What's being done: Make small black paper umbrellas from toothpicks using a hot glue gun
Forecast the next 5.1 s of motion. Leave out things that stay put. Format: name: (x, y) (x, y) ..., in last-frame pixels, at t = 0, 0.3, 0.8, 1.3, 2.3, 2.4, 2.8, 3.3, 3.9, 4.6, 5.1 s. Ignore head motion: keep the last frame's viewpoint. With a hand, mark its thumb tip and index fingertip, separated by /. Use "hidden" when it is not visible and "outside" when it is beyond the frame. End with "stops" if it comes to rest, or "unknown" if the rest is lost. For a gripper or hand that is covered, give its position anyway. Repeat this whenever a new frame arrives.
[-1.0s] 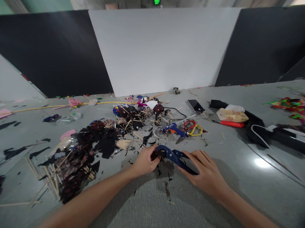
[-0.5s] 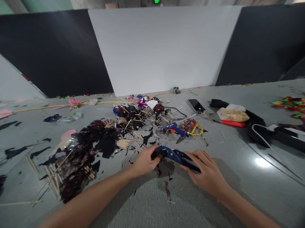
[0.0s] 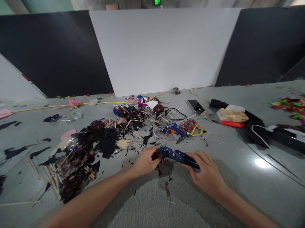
blue-handled cutters: (177, 156) (179, 153) (183, 148) (184, 152) (177, 154) (176, 154) (176, 155) stops
small black paper umbrella with toothpick ribs: (158, 155) (157, 154) (154, 145) (154, 146) (159, 154) stops
left hand: (160, 157)/(163, 157) (160, 155)/(162, 156) (160, 146)/(157, 146) (159, 145)/(156, 145) (163, 151)/(161, 156) (162, 152)/(162, 156) (163, 151)/(162, 156) (163, 151)/(162, 156) (163, 152)/(162, 156) stops
right hand: (186, 162)/(185, 156) (184, 160)/(185, 152) (187, 158)/(190, 144) (190, 160)/(191, 146) (182, 163)/(184, 151) (182, 163)/(183, 152) (181, 164)/(182, 153) (182, 163)/(182, 154) (182, 163)/(182, 155) (183, 161)/(183, 156) (184, 161)/(183, 158)

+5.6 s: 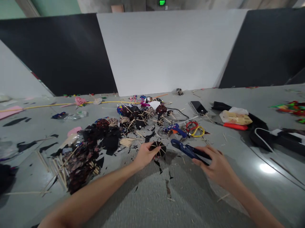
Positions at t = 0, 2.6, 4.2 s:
blue-handled cutters: (188, 151) outside outside
left hand: (162, 147)/(160, 151) (157, 146)/(154, 148) (166, 145)/(164, 145)

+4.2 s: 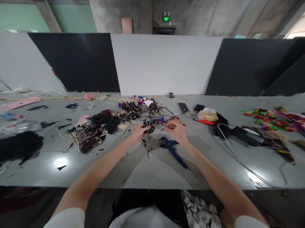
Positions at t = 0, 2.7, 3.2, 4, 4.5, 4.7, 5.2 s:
small black paper umbrella with toothpick ribs: (149, 127) (152, 137) (152, 137) (152, 136) (155, 130) (152, 134) (152, 135)
left hand: (151, 127)/(150, 127) (154, 135)/(154, 137) (155, 135)/(155, 136) (154, 134)/(154, 135) (140, 126)/(143, 124) (134, 125)/(137, 123) (133, 125)/(134, 125)

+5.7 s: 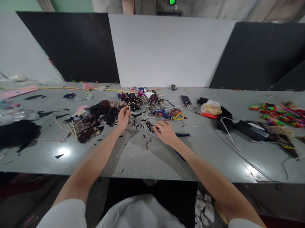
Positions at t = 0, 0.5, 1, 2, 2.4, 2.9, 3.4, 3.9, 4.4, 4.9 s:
small black paper umbrella with toothpick ribs: (152, 127) (155, 121) (155, 125) (154, 124) (154, 124) (154, 124) (152, 124) (152, 123) (154, 124) (153, 126)
single toothpick: (129, 109) (143, 116) (149, 125) (149, 126) (149, 125) (149, 125) hidden hidden hidden hidden
left hand: (129, 110)/(129, 109) (144, 117)/(144, 119) (153, 126)/(154, 126) (153, 126)/(153, 125) (153, 126)/(155, 125) (153, 126)/(154, 125) (153, 127)/(153, 127) (152, 126)/(153, 127) (152, 126)/(153, 127) (153, 126)/(151, 129)
right hand: (154, 127)/(156, 131) (160, 121)/(160, 125) (157, 125)/(156, 125) (157, 125)/(153, 123) (158, 123)/(158, 123) (158, 123)/(158, 123) (156, 126)/(154, 125) (156, 126)/(154, 124) (159, 122)/(156, 122) (155, 125)/(154, 125)

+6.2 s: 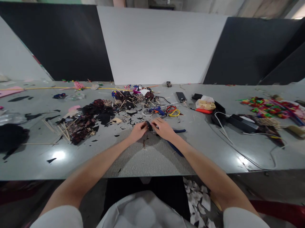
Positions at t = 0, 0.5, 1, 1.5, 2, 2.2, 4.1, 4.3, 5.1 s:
small black paper umbrella with toothpick ribs: (149, 125) (148, 124) (142, 122) (129, 116) (129, 116) (129, 116) (131, 117) (130, 117) (128, 117)
thin white tape roll: (147, 113) (147, 113) (147, 113) (145, 115) (144, 115) (144, 114) (147, 108) (146, 108) (141, 106)
left hand: (150, 125)/(146, 130) (148, 124)/(145, 128) (144, 120)/(141, 124) (132, 114)/(129, 121) unknown
right hand: (151, 125)/(151, 126) (151, 125)/(149, 126) (151, 115)/(150, 116) (148, 118)/(149, 119) (148, 117)/(149, 118) (148, 117)/(148, 117) (148, 109)/(149, 112) (148, 109)/(148, 113) (145, 106)/(147, 108)

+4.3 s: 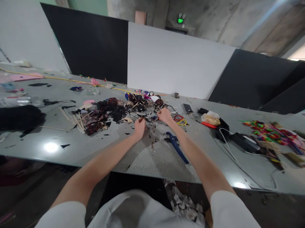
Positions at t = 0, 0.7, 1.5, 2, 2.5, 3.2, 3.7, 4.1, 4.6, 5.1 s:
thin white tape roll: (157, 113) (154, 110) (151, 116) (151, 116) (151, 116) (151, 116) (151, 116) (163, 105) (171, 114) (167, 120)
right hand: (159, 114)/(158, 118) (158, 110)/(158, 113) (152, 118)/(154, 119) (152, 118)/(155, 120) (152, 119)/(154, 120) (151, 119)/(154, 120) (151, 119)/(154, 120) (169, 105)/(168, 108) (174, 113)/(172, 117) (173, 117)/(169, 119)

